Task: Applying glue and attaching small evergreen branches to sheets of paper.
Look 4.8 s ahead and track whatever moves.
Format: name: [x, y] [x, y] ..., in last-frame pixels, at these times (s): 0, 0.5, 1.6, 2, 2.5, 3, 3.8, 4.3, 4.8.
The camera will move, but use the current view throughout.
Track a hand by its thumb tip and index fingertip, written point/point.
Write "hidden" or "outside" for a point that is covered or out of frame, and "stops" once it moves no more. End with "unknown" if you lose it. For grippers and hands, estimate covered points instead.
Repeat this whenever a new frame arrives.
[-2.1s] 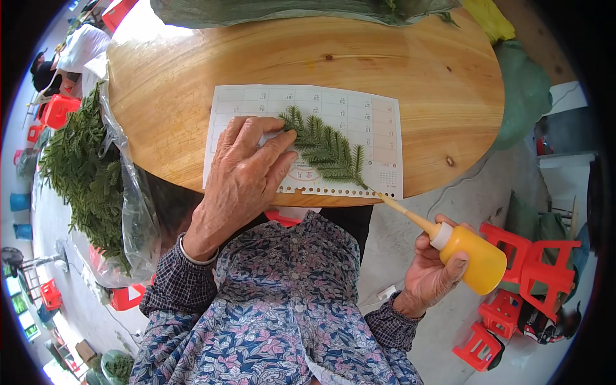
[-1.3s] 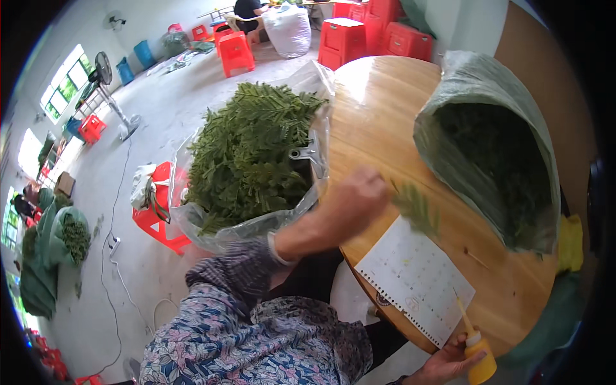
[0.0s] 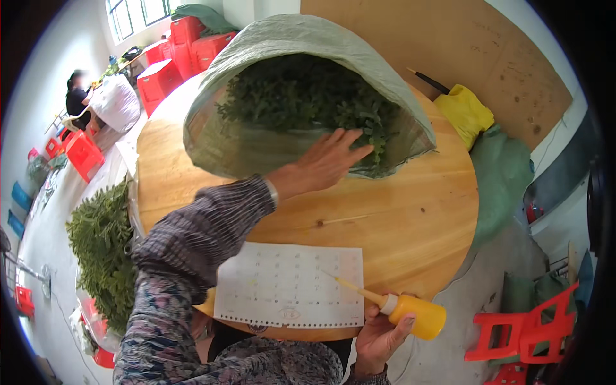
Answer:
yellow glue bottle: [416, 316] [411, 321] [419, 347] [413, 362] [386, 363] outside outside [377, 345] [406, 325]
pale green woven sack: [308, 96] [308, 96] [300, 131] [290, 130] [268, 133] [267, 153] [255, 144] [271, 125] [250, 153]
heap of dark evergreen branches: [310, 101] [302, 105] [311, 138] [306, 152] [268, 182] [281, 193] [264, 189] [266, 170] [239, 179]
left hand: [341, 165]/[364, 147] [346, 136]/[363, 118] [259, 93]/[249, 77] [244, 103]/[245, 92] [246, 152]/[246, 130] [263, 116]/[261, 104] [238, 143]/[236, 120] [216, 138]/[216, 115] [228, 182]/[226, 162]
right hand: [416, 317]/[411, 292] [411, 320]/[407, 297] [378, 351]/[409, 336] [372, 364]/[399, 349] [356, 365]/[386, 352] outside outside/[366, 364] [377, 346]/[374, 317] [407, 321]/[402, 298]

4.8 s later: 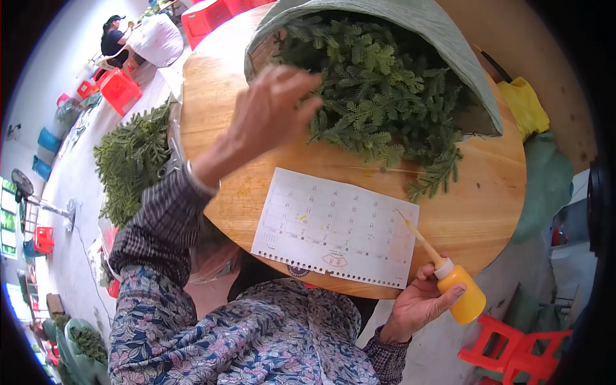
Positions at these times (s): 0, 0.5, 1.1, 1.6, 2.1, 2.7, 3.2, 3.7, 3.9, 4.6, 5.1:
yellow glue bottle: [460, 293] [463, 292] [472, 288] [480, 280] [479, 276] [477, 275] [476, 282] [487, 288] [482, 281] [487, 295] [481, 281]
evergreen sprig: hidden [393, 162] [359, 213] [370, 205] [358, 205] [360, 219] [365, 212] [372, 212] [379, 216] [340, 186] [355, 200]
left hand: [316, 103]/[315, 83] [370, 160]/[368, 156] [339, 232]/[348, 200] [357, 231]/[359, 193] [348, 219]/[362, 206] [368, 207]/[368, 212] [346, 227]/[351, 203] [356, 280]/[355, 235] [361, 282]/[360, 235] [346, 241]/[348, 213] [342, 226]/[341, 192]
right hand: [465, 288]/[460, 265] [468, 286]/[458, 261] [477, 282]/[466, 256] [483, 270]/[481, 248] [483, 264]/[476, 245] [482, 264]/[472, 243] [483, 274]/[473, 249] [494, 293]/[487, 254] [485, 285]/[477, 246] [493, 292]/[481, 261] [482, 279]/[479, 244]

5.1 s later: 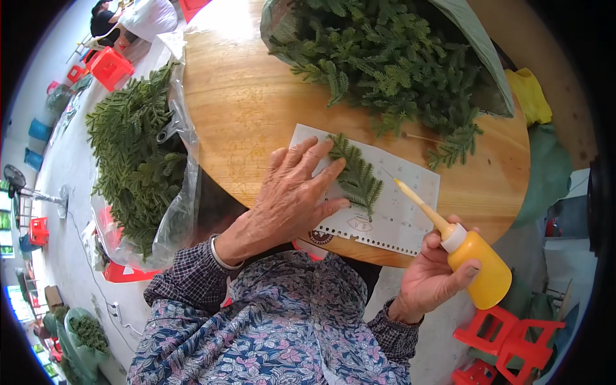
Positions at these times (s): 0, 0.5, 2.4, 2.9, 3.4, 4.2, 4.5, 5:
yellow glue bottle: [477, 268] [467, 231] [409, 232] [405, 236] [398, 242] [401, 254] [407, 252] [398, 256]
evergreen sprig: [355, 175] [377, 185] [332, 184] [324, 184] [316, 183] hidden hidden [314, 184]
left hand: [340, 201]/[341, 167] [358, 216]/[360, 178] [317, 211]/[309, 170] [312, 209]/[302, 169] [305, 209]/[295, 170] unknown
right hand: [479, 265]/[477, 230] [446, 213]/[458, 186] [381, 211]/[406, 189] [377, 212]/[400, 194] [377, 221]/[394, 198] [383, 234]/[398, 212] [384, 231]/[404, 214] [378, 235]/[397, 216]

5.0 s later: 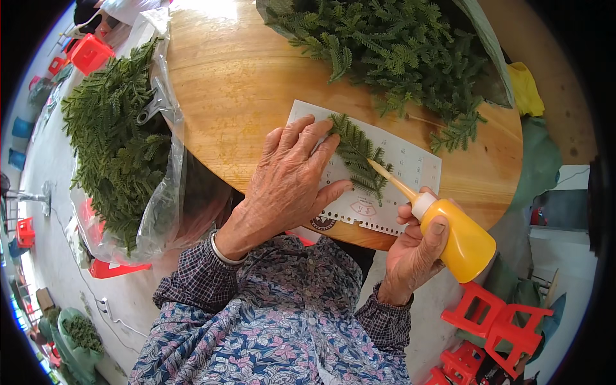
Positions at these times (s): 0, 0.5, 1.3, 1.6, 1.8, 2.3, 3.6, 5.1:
yellow glue bottle: [457, 239] [459, 249] [460, 261] [464, 265] [465, 267] [469, 275] hidden [481, 249]
evergreen sprig: [358, 155] [360, 156] [364, 157] [368, 156] [367, 156] [371, 156] hidden hidden
right hand: [442, 217]/[450, 196] [441, 229]/[453, 211] [444, 244]/[458, 223] [447, 244]/[462, 225] [447, 248]/[463, 228] [453, 257]/[469, 235] unknown

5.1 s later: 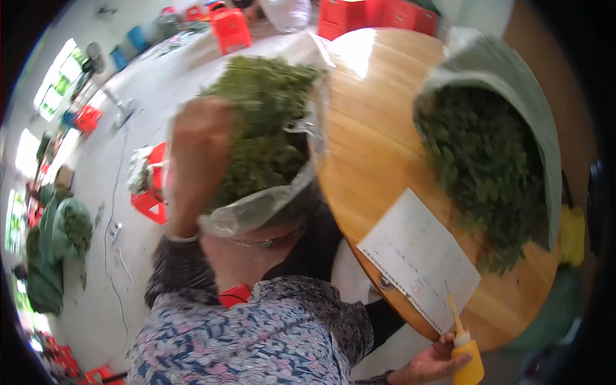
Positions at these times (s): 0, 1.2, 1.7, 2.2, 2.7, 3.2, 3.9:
yellow glue bottle: [467, 361] [457, 372] [461, 373] [462, 374] [467, 383] [468, 370] [460, 339]
evergreen sprig: hidden [414, 207] [439, 222] [445, 231] [415, 265] [416, 280] [419, 277]
left hand: [227, 124]/[230, 116] [419, 236]/[395, 235] [422, 239]/[446, 230] [441, 226]/[454, 228] [417, 306]/[427, 305] [399, 316]/[417, 304] [393, 292]/[412, 273]
right hand: [472, 357]/[471, 338] [460, 366]/[465, 348] [465, 372]/[467, 351] [471, 374]/[467, 348] outside/[475, 361] [475, 374]/[476, 342] [466, 336]/[467, 306]

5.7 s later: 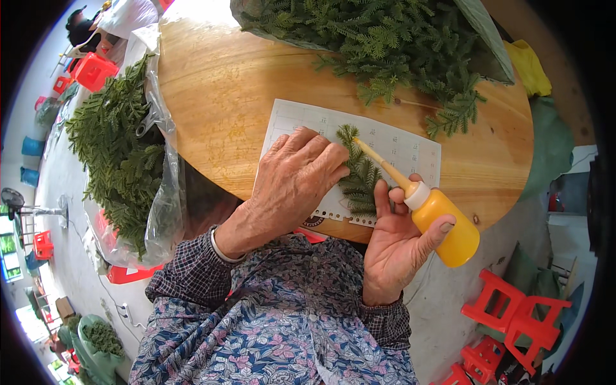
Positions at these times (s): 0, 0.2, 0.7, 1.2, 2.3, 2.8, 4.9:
yellow glue bottle: hidden [444, 226] [446, 228] [458, 245] [463, 237] [468, 233] [475, 242]

